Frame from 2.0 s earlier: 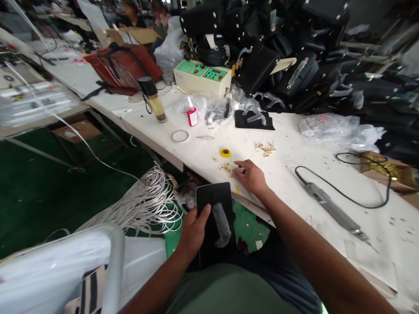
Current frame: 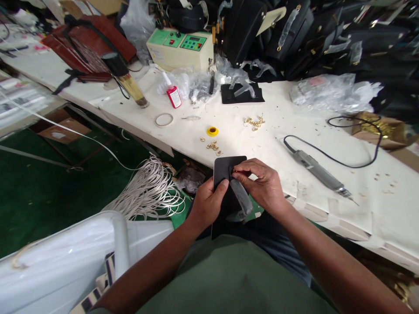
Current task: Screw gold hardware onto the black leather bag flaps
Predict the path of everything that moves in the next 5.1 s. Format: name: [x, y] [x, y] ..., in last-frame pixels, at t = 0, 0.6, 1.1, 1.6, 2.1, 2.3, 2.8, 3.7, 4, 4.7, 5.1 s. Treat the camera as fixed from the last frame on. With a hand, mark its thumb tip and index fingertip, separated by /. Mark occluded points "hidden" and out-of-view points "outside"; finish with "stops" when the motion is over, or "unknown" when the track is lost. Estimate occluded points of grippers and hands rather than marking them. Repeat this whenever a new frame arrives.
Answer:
black leather bag flap with beige backing: [229, 195] [234, 190] [237, 190] [235, 190] [236, 189] [236, 190] [239, 182] [284, 214] [288, 214] [281, 206] [278, 207]
gold ring fitting: [233, 172] [239, 173] [244, 178] [241, 177] [242, 178] [241, 177] [243, 172] hidden hidden hidden hidden
left hand: [227, 181]/[230, 184] [231, 186]/[234, 186] [238, 192]/[244, 183] [236, 191]/[239, 180] [235, 191]/[239, 182] [236, 191]/[241, 179] [239, 192]/[244, 176] [271, 190]/[271, 181] [286, 188]/[275, 165] [285, 179]/[281, 168] [278, 176]/[278, 168]
right hand: [235, 174]/[233, 172] [243, 177]/[243, 171] [247, 180]/[250, 175] [243, 180]/[243, 179] [244, 181]/[241, 184] [242, 180]/[240, 183] [245, 178]/[243, 178] [285, 190]/[280, 192] [293, 193]/[287, 194] [291, 182]/[292, 187] [285, 178]/[291, 184]

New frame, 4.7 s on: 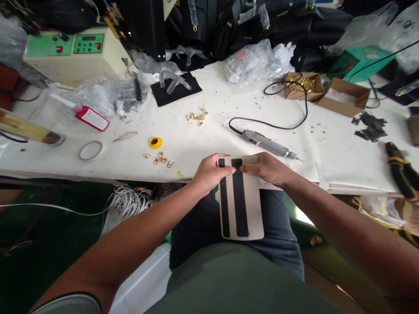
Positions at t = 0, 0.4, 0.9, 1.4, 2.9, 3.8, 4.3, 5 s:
right hand: [241, 171]/[245, 174] [239, 167]/[245, 171] [238, 167]/[245, 170] [239, 167]/[246, 169] [308, 150]/[306, 153] [236, 166]/[236, 169] stops

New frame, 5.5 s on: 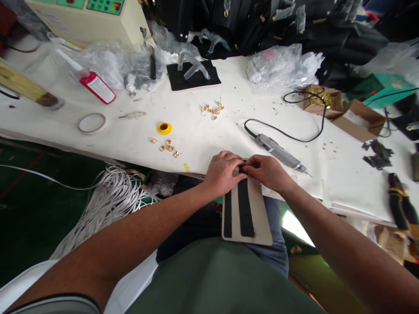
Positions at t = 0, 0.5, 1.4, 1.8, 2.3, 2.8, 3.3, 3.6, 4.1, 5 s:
grey electric screwdriver: [280, 152] [280, 152] [306, 137] [294, 143] [289, 143] [284, 143] [288, 143] [285, 142] [282, 140] [303, 123]
right hand: [244, 169]/[247, 170] [243, 168]/[247, 170] [300, 140]/[289, 138] [266, 141]/[271, 152] [255, 144]/[261, 156] [248, 149]/[251, 158] [252, 148]/[256, 158] [250, 148]/[255, 157] [248, 147]/[256, 157] [277, 132]/[276, 139]

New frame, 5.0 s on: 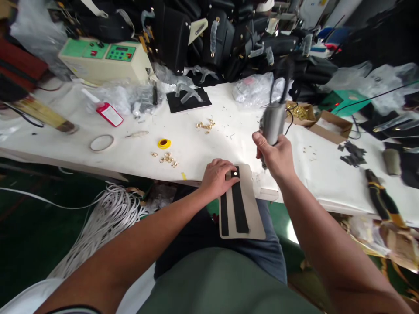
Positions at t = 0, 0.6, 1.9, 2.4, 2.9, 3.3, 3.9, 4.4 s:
black leather bag flap with beige backing: [240, 202] [238, 204] [223, 198] [223, 208] [222, 213] [223, 197] [224, 199] [234, 232]
small gold screw: [235, 174] [236, 174] hidden hidden hidden hidden hidden [229, 184]
grey electric screwdriver: [272, 131] [266, 159] stops
left hand: [237, 180]/[236, 172] [236, 180]/[230, 175] [217, 188]/[226, 190] [219, 187]/[221, 198] [220, 188]/[222, 199] [217, 190]/[223, 186] [219, 211]/[227, 191] [225, 195]/[228, 181]
right hand: [252, 139]/[256, 145] [250, 183]/[255, 179] [226, 192]/[229, 187] [233, 192]/[229, 187] [234, 193]/[229, 190] [231, 198]/[229, 191] [223, 216]/[227, 197] [245, 185]/[235, 187]

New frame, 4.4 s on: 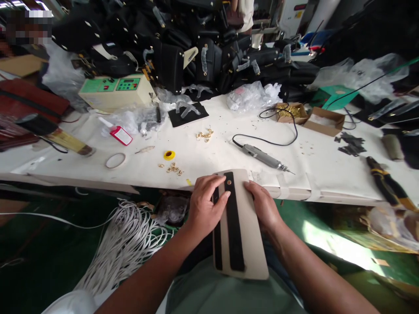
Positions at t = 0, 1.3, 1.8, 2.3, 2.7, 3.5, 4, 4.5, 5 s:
black leather bag flap with beige backing: [238, 225] [236, 206] [238, 207] [240, 207] [238, 204] [232, 208] [232, 205] [234, 207] [234, 208]
grey electric screwdriver: [263, 157] [262, 154] [268, 147] [255, 157] [250, 156] [253, 157] [253, 156] [254, 144] [245, 146]
left hand: [226, 192]/[227, 179] [235, 185]/[235, 176] [236, 186]/[234, 176] [235, 186]/[233, 176] [231, 180]/[234, 173] [230, 174]/[233, 175] [234, 185]/[235, 178] stops
right hand: [244, 182]/[236, 185] [259, 158]/[261, 152] [270, 144]/[261, 149] [250, 147]/[250, 155] [245, 148]/[246, 156] [250, 146]/[249, 154] [252, 145]/[251, 154] [237, 148]/[247, 158] [228, 152]/[239, 163]

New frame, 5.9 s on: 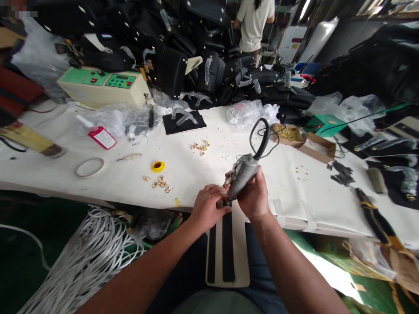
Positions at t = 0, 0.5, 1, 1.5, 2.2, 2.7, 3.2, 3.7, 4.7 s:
grey electric screwdriver: [241, 177] [244, 175] [240, 174] [237, 174] [256, 177] [252, 177] [253, 179] [256, 183] [249, 181]
right hand: [260, 165]/[234, 170] [261, 167]/[237, 170] [256, 169]/[232, 169] [252, 170]/[229, 169] [239, 180]/[237, 181] [224, 182]/[235, 192] [226, 187]/[234, 196] [228, 192]/[234, 188] [224, 187]/[234, 191]

